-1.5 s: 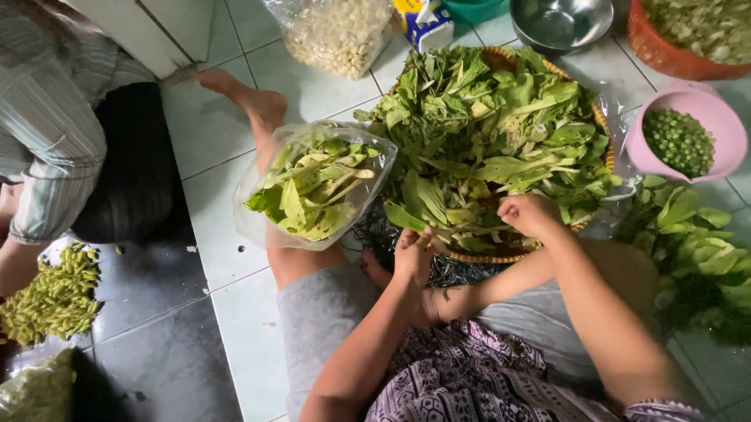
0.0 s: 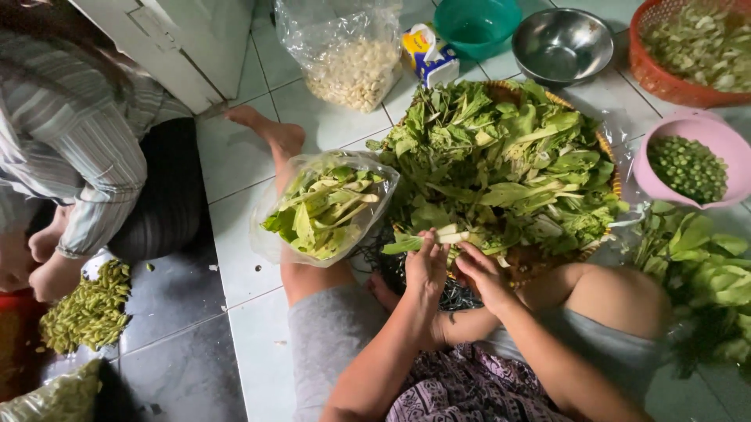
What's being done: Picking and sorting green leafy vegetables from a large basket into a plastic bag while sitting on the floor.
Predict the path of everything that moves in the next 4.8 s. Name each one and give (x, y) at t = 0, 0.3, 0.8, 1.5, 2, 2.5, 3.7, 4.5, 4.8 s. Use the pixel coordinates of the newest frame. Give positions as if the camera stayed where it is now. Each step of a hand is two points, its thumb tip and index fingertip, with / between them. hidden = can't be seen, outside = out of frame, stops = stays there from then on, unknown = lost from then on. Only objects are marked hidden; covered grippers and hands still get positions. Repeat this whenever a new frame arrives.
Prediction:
small green leaf bunch: (408, 244) (411, 246) (410, 244) (412, 245) (396, 258) (399, 260) (403, 260) stops
left hand: (428, 234)/(424, 234) (436, 234)/(429, 236) (442, 236)/(433, 236) (444, 246)/(436, 247) (425, 278)/(424, 272) (426, 275)/(426, 271) (428, 277)/(425, 270) stops
right hand: (453, 259)/(451, 242) (454, 254)/(453, 254) (457, 253)/(456, 255) (453, 249)/(453, 243) (506, 222)/(509, 207) (497, 224)/(506, 212) (473, 237)/(479, 231) (530, 185)/(520, 161) (536, 166)/(521, 154)

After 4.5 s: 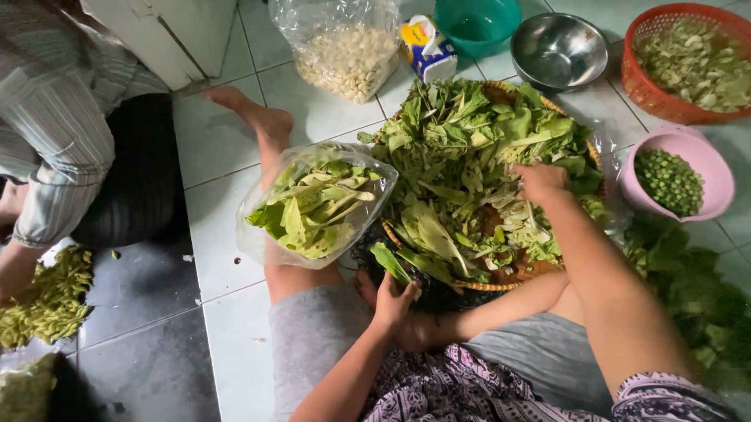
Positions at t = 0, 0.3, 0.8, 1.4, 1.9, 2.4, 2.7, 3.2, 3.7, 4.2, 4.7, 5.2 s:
small paring knife: hidden hidden hidden hidden hidden (470, 218) (472, 241) (452, 250) (494, 237) (472, 233) (457, 244) (454, 247)
clump of pale leafy greens: (542, 138) (538, 134) (533, 127) (494, 178) (459, 237) hidden hidden hidden hidden hidden hidden hidden
left hand: (414, 280)/(406, 266) (418, 281)/(412, 268) (418, 279)/(412, 263) (422, 280)/(417, 266) (421, 279)/(416, 266) (416, 277)/(411, 264) (417, 278)/(412, 265) (406, 272)/(392, 259) (409, 273)/(404, 263) (408, 271)/(404, 262) (409, 272)/(407, 265) (428, 259)/(425, 253)
right hand: (520, 192)/(512, 167) (529, 173)/(514, 161) (545, 164)/(528, 150) (511, 192)/(513, 183) (508, 220)/(494, 205) (472, 223)/(471, 211) (480, 251)/(470, 235) (456, 255)/(454, 242) (488, 246)/(482, 228) (464, 240)/(463, 230) (448, 251)/(454, 238) (448, 254)/(448, 241)

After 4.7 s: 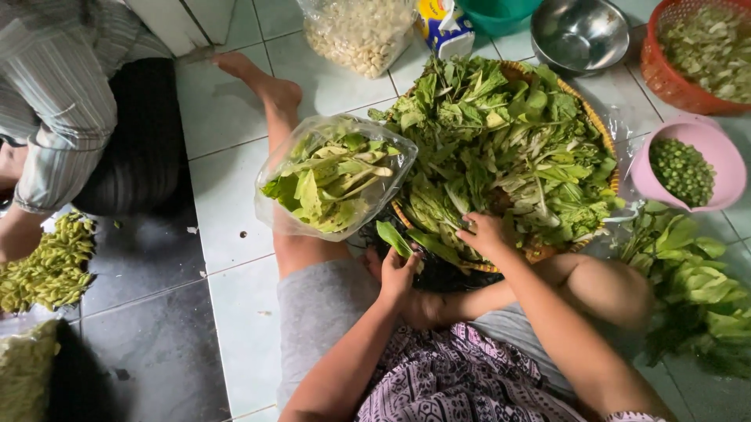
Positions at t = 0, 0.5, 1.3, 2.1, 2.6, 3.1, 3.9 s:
small green leaf bunch: (393, 238) (410, 233) stops
pale crinkled leaf with white stalk: (437, 211) (433, 215) (435, 216) (437, 217) (440, 217) (443, 222) (441, 226)
left hand: (418, 251)/(416, 245) (438, 239)/(434, 233) (439, 225)/(433, 230) (442, 217)/(443, 233) (447, 220)/(433, 232) (445, 216)/(438, 234) (441, 221)/(436, 238)
right hand: (457, 232)/(464, 219) (460, 235)/(461, 221) (466, 237)/(464, 240) (456, 239)/(459, 225) (456, 237)/(457, 236) (456, 237)/(454, 246) (453, 246)/(456, 250)

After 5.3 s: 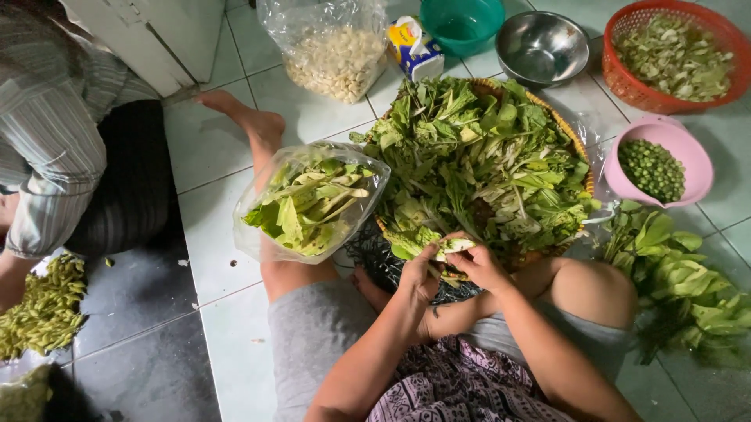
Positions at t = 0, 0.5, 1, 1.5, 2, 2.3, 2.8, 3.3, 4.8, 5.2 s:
small green leaf bunch: (404, 250) (396, 249) (413, 240) (396, 239) (400, 234) (382, 232) (385, 236) (397, 235) (412, 217) (401, 236)
long pale veined leaf: hidden hidden hidden hidden hidden (441, 234) (453, 228) (419, 135) stops
left hand: (439, 239)/(432, 252) (432, 245)/(422, 257) (440, 251)/(435, 269) (421, 248)/(427, 247) (425, 246)/(430, 235) (405, 241)/(413, 234) (414, 245)/(411, 242) (426, 248)/(421, 247) (424, 240)/(432, 242) (415, 256)/(418, 253)
right hand: (440, 251)/(438, 244) (452, 242)/(454, 243) (449, 261)/(449, 247) (460, 249)/(466, 240) (441, 226)/(439, 221) (443, 215)/(434, 214) (471, 240)/(470, 211) (475, 137)/(484, 117) (512, 206)/(521, 199) (507, 185)/(510, 168)

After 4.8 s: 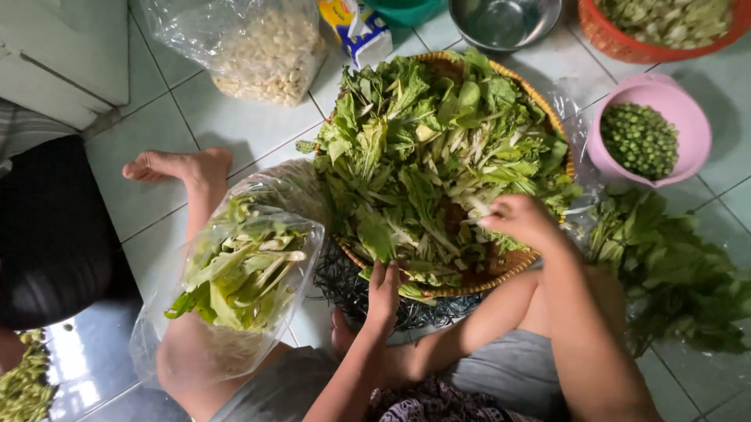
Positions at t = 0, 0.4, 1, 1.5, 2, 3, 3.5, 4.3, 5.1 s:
small green leaf bunch: (377, 237) (366, 260) (373, 268) (375, 268) (367, 267) (363, 274) (368, 271) (406, 231) (365, 245)
small paring knife: hidden hidden (481, 159) (478, 156) (468, 181) (450, 230) (460, 228) (446, 240) (427, 292)
leafy green with curved white stalk: hidden hidden hidden (494, 140) (511, 127) (496, 113) stops
left hand: (391, 263)/(401, 261) (384, 282)/(387, 277) (386, 286)/(388, 284) (388, 287)/(389, 278) (384, 284)/(383, 275) (382, 290)/(383, 279) (386, 290)/(385, 275) (423, 268)/(422, 266) (402, 252)/(397, 246)
right hand: (480, 226)/(492, 212) (475, 198)/(478, 176) (492, 177)/(470, 151) (495, 163)/(469, 149) (534, 126)/(500, 114) (440, 239)/(451, 232) (445, 231)/(458, 226) (424, 246)/(431, 236) (413, 265)/(412, 257)

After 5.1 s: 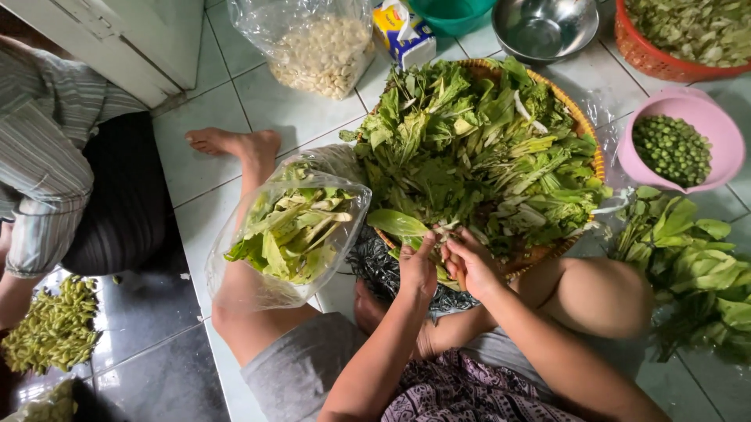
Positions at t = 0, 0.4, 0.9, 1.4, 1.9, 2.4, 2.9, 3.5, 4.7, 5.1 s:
small green leaf bunch: (399, 224) (401, 226) (416, 221) (401, 224) (401, 239) (398, 240) (402, 238) (394, 247) (395, 251) (392, 234)
small paring knife: (458, 265) (461, 267) (475, 272) (482, 230) (487, 193) (492, 162) hidden hidden hidden hidden
broad round green leaf: hidden hidden hidden hidden hidden hidden (535, 119) (424, 191) (427, 184) (440, 162)
left hand: (434, 232)/(429, 226) (435, 246)/(430, 236) (439, 249)/(442, 243) (417, 253)/(423, 249) (407, 263)/(418, 270) (406, 266)/(411, 263) (410, 266)/(415, 262) (402, 265)/(407, 263) (407, 269)/(412, 268) (405, 252)/(408, 244)
right hand: (446, 239)/(445, 233) (452, 236)/(450, 233) (457, 245)/(445, 230) (453, 250)/(460, 245) (505, 177)/(509, 172) (496, 179)/(494, 166) (548, 109)/(555, 109) (502, 231)/(471, 235) (407, 228)/(422, 202) (450, 181)/(459, 189)

